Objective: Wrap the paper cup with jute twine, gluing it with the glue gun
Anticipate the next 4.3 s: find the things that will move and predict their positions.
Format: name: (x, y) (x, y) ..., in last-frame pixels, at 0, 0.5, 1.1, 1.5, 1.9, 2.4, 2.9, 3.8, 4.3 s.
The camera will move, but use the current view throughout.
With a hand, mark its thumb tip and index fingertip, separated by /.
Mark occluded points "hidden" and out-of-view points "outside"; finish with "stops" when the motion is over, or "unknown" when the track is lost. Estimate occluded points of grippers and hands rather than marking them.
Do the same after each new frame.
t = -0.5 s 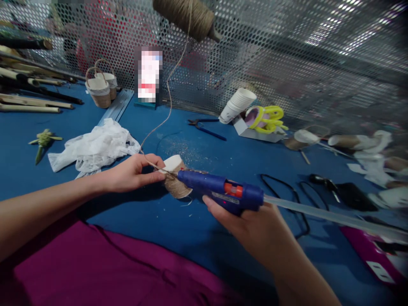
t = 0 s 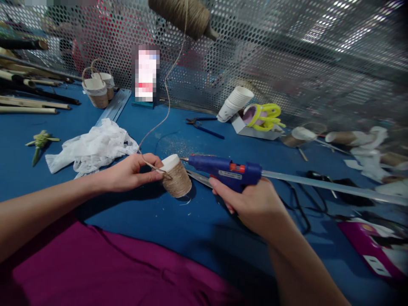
twine-wrapped paper cup: (177, 177) (175, 177) (176, 177) (176, 177) (179, 179) (179, 182) (181, 193) (185, 195) (187, 195)
blue hot glue gun: (226, 171) (224, 184) (230, 177) (222, 166) (217, 145) (204, 148) stops
jute twine strand: (169, 109) (167, 109) (169, 109) (168, 106) (167, 107) (167, 106) (180, 108) (186, 108) (188, 103)
left hand: (164, 175)/(163, 178) (165, 174)/(163, 178) (164, 175)/(163, 178) (163, 175)/(161, 178) (165, 176)/(164, 180) (167, 177)/(167, 181) (171, 187)/(168, 192) stops
right hand: (216, 183)/(206, 187) (218, 192)/(205, 198) (231, 187)/(205, 190) (206, 176)/(214, 191) (210, 150)/(216, 160) (186, 153)/(188, 149) (193, 153)/(195, 163) (193, 159)/(196, 170) (191, 158)/(190, 167)

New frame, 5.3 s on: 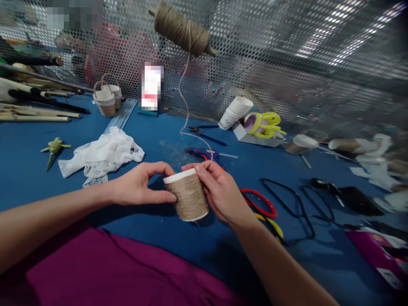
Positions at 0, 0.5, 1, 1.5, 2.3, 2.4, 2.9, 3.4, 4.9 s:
twine-wrapped paper cup: (189, 196) (180, 203) (180, 201) (177, 207) (183, 192) (180, 186) (179, 180) stops
blue hot glue gun: (205, 155) (205, 155) (205, 155) (205, 155) (211, 150) (223, 140) (227, 180) (220, 189) (225, 190)
jute twine strand: (187, 115) (184, 115) (186, 117) (184, 113) (176, 111) stops
left hand: (175, 198)/(175, 187) (178, 201)/(174, 201) (176, 201)/(171, 200) (176, 194)/(173, 199) (173, 189)/(167, 193) (173, 184)/(166, 188) (169, 176)/(165, 181) (170, 176)/(165, 179) (169, 175)/(167, 179)
right hand: (196, 164)/(193, 172) (182, 179)/(183, 184) (183, 179)/(190, 184) (177, 185)/(180, 190) (215, 163)/(217, 154) (217, 159)/(220, 151) (209, 188)/(209, 197) (209, 203)/(201, 199) (226, 200)/(204, 202)

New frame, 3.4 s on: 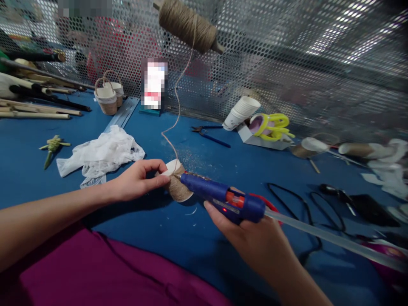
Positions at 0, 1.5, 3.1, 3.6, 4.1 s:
blue hot glue gun: (224, 196) (230, 197) (240, 192) stops
right hand: (211, 209)/(203, 205) (230, 208)/(206, 207) (222, 200)/(219, 214) (236, 201)/(213, 198) (221, 203)/(214, 210)

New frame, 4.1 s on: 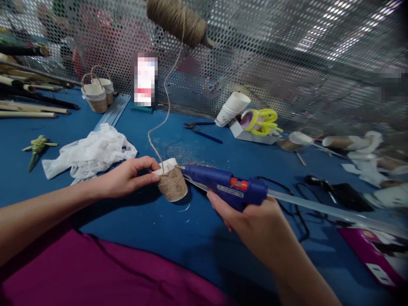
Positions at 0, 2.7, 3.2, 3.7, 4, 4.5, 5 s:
blue hot glue gun: (228, 184) hidden (226, 183) (226, 187) (225, 190) (217, 194) (220, 186)

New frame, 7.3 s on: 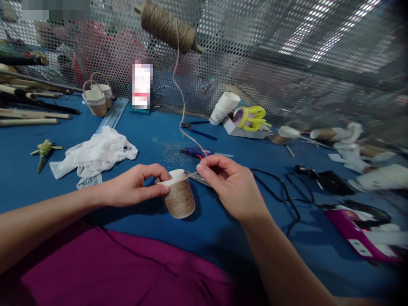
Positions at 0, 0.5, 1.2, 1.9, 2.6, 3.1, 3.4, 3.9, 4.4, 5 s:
twine-wrapped paper cup: (178, 195) (181, 198) (185, 201) (173, 193) (174, 195) (171, 198) (170, 196) (175, 188) (173, 184) (172, 180)
blue hot glue gun: (199, 153) (199, 153) (199, 153) (199, 153) (199, 153) (199, 153) (199, 153) (203, 155) (210, 148) (220, 179)
jute twine strand: (184, 109) (181, 108) (188, 105) (185, 108) (183, 106) (180, 108) (177, 110) (170, 107) stops
left hand: (170, 188)/(167, 193) (170, 190)/(167, 195) (169, 189)/(164, 194) (169, 195)/(170, 188) (172, 193)/(167, 194) (172, 191)/(169, 194) (171, 189)/(167, 194) (169, 185)/(162, 188) (168, 181)/(161, 184) (167, 173)/(160, 177)
right hand: (197, 166)/(199, 169) (192, 168)/(194, 173) (191, 168)/(191, 174) (186, 172)/(184, 173) (184, 176)/(186, 180) (179, 179)/(180, 184) (185, 173)/(186, 172) (205, 159)/(209, 154) (213, 161)/(213, 156) (207, 197)/(198, 196)

